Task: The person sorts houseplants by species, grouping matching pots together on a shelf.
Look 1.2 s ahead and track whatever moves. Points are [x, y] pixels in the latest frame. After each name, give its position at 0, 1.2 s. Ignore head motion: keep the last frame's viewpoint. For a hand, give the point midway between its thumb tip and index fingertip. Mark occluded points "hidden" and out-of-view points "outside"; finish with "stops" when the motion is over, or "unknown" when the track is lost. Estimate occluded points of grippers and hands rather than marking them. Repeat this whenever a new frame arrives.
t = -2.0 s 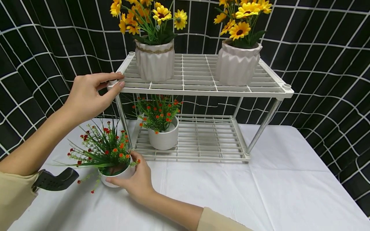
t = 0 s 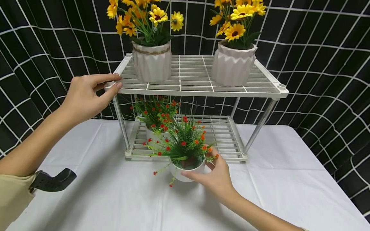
small white pot with red-orange flowers: [187, 163] [210, 135]
right hand: [199, 154] [220, 133]

